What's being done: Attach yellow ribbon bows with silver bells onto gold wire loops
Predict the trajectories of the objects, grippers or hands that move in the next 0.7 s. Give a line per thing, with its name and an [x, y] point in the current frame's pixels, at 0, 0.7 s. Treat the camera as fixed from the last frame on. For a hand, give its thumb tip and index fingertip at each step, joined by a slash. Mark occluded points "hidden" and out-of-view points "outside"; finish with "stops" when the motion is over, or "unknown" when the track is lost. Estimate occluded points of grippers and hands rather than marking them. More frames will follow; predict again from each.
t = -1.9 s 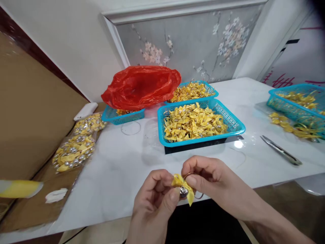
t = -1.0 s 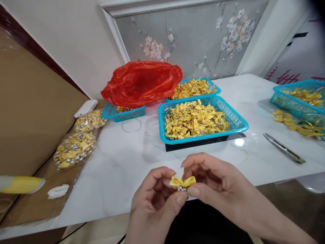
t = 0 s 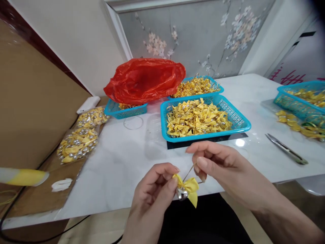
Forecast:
yellow ribbon bow with silver bell on wire loop: [185, 188] [189, 183]
left hand: [176, 175]/[176, 174] [161, 179]/[183, 169]
right hand: [194, 157]/[185, 155] [190, 146]/[185, 140]

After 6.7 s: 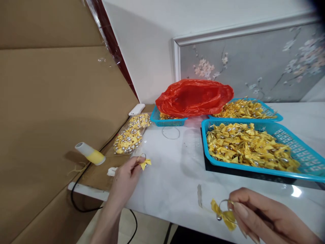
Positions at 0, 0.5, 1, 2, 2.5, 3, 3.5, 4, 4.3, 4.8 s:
yellow ribbon bow with silver bell on wire loop: hidden hidden [241, 196] [261, 202] [264, 206] [261, 199] [270, 214] [262, 206] [266, 215] [263, 214]
left hand: [140, 164]/[144, 162] [133, 169]/[137, 162] unknown

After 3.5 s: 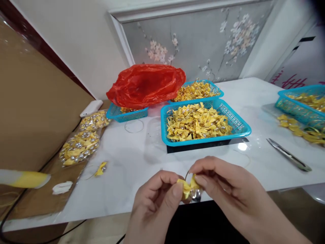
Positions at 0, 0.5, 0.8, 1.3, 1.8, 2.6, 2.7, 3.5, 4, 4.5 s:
yellow ribbon bow with silver bell on wire loop: [191, 188] [185, 185] [188, 191] [185, 191] [187, 185] [191, 184] [191, 186] [190, 189] [180, 177] [150, 171]
thin gold thread: [249, 163] [249, 163] [249, 163] [249, 163] [249, 163] [249, 163] [249, 163] [249, 163] [225, 173] [204, 182]
left hand: [182, 180]/[185, 187] [178, 174]/[183, 189] [180, 176]/[185, 190] [176, 176]/[182, 191] unknown
right hand: [198, 173]/[190, 176] [201, 191]/[193, 183] [203, 197]/[202, 202] [205, 191]/[201, 186] [203, 188]/[199, 193] [201, 183]/[201, 196] [198, 184]/[201, 198] [193, 179]/[192, 185] [238, 154]/[235, 153] [199, 178]/[195, 182]

